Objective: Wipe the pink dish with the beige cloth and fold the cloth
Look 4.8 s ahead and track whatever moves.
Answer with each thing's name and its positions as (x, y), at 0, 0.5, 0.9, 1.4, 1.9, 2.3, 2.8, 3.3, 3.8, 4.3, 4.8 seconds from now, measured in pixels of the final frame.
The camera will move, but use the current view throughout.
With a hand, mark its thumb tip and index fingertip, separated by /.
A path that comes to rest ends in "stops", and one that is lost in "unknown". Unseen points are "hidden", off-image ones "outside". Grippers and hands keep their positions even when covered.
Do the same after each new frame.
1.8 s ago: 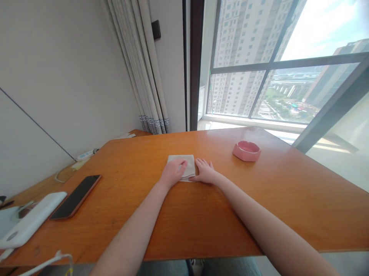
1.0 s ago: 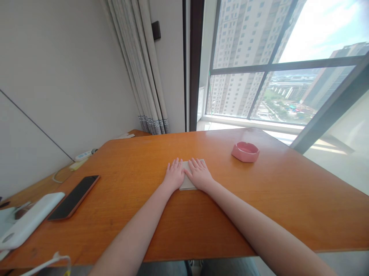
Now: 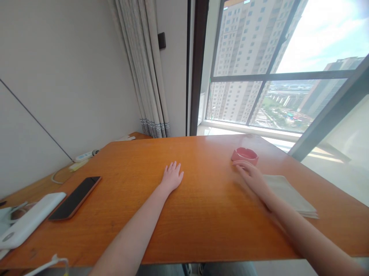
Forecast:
pink dish: (244, 157) (244, 157) (244, 157) (244, 157) (244, 157) (244, 157) (244, 157) (244, 157) (222, 154) (186, 164) (130, 161)
left hand: (182, 173)/(180, 165) (184, 175)/(187, 168) (184, 175)/(187, 168) (184, 175)/(187, 168) (184, 175)/(187, 168) (184, 175)/(187, 168) (186, 175)/(186, 168) (187, 175)/(186, 168) (186, 175)/(186, 167) (185, 176)/(186, 172) (136, 168)/(131, 168)
right hand: (236, 168)/(231, 167) (180, 168)/(176, 166) (180, 169)/(174, 168) (180, 169)/(175, 168) (180, 169)/(174, 168) (180, 169)/(175, 168) (190, 163)/(188, 153) (237, 155)/(244, 155) (216, 158)/(220, 159) (186, 177)/(185, 173) (189, 170)/(191, 155)

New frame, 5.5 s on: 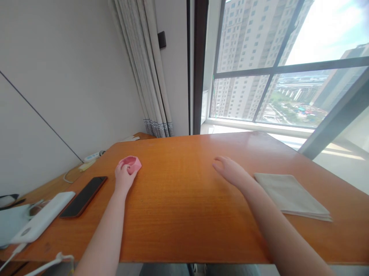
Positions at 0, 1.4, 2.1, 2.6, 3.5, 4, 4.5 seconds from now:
beige cloth: (291, 195) (112, 197) stops
left hand: (136, 170)/(132, 167) (118, 197)/(127, 193) (188, 168)/(188, 169) (193, 166)/(193, 169) stops
right hand: (215, 165)/(214, 160) (195, 174)/(190, 174) (191, 167)/(191, 162) (194, 168)/(191, 164) stops

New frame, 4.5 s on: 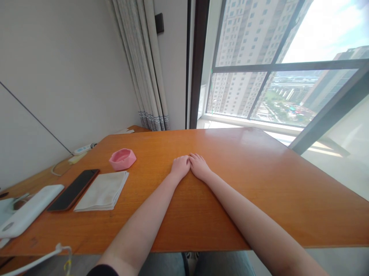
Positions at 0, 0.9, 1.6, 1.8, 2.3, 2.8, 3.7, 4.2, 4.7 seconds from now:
beige cloth: (104, 191) (104, 191) (104, 191) (104, 191) (104, 191) (104, 191) (111, 196) (118, 195) (182, 155)
pink dish: (123, 159) (123, 159) (122, 158) (122, 159) (181, 156) (189, 160) (189, 161) (189, 161) hidden
left hand: (189, 160)/(189, 163) (189, 160)/(190, 163) (137, 157)/(130, 155) (133, 157)/(130, 158) (187, 163)/(183, 165) (196, 170)/(194, 168) (113, 178)/(112, 169) (115, 185)/(113, 186) (172, 148)/(174, 146)

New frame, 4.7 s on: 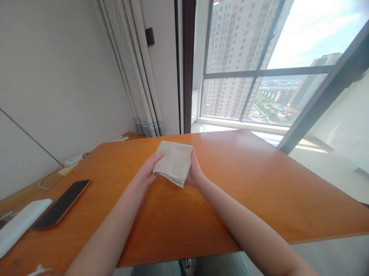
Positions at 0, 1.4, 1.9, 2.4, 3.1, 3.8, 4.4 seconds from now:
beige cloth: (174, 161) (179, 162) (178, 170) (178, 172) (176, 174) (175, 177) (174, 176)
pink dish: hidden (181, 170) (176, 164) (172, 159) (171, 158) (171, 158) (168, 157)
left hand: (164, 155)/(166, 153) (176, 165)/(176, 161) (172, 163)/(171, 158) (173, 165)/(170, 159) (171, 163)/(166, 161) (173, 162)/(166, 160) (169, 162)/(164, 159)
right hand: (193, 148)/(173, 153) (181, 165)/(178, 162) (178, 176)/(173, 168) (176, 171)/(175, 170) (173, 173)/(170, 169) (172, 171)/(170, 167) (171, 173)/(170, 170)

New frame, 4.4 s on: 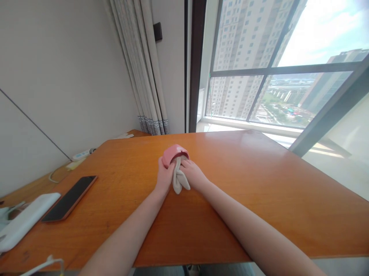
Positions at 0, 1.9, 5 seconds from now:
beige cloth: (180, 176) (179, 174) (188, 166)
right hand: (177, 172)/(175, 169) (177, 172)/(174, 170) (187, 163)/(188, 164)

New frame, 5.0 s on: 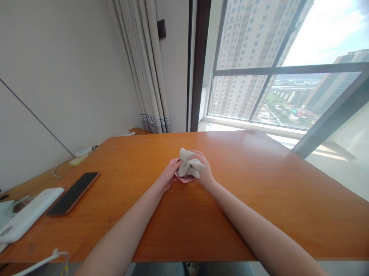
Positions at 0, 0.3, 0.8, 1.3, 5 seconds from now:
beige cloth: (190, 164) (183, 162) (187, 161) (192, 159) (194, 152)
pink dish: hidden (177, 160) (181, 167) (185, 166) (186, 166)
right hand: (189, 162)/(190, 162) (182, 166)/(184, 161) (185, 163)/(186, 161) (191, 157)/(188, 155) (192, 154)/(190, 145)

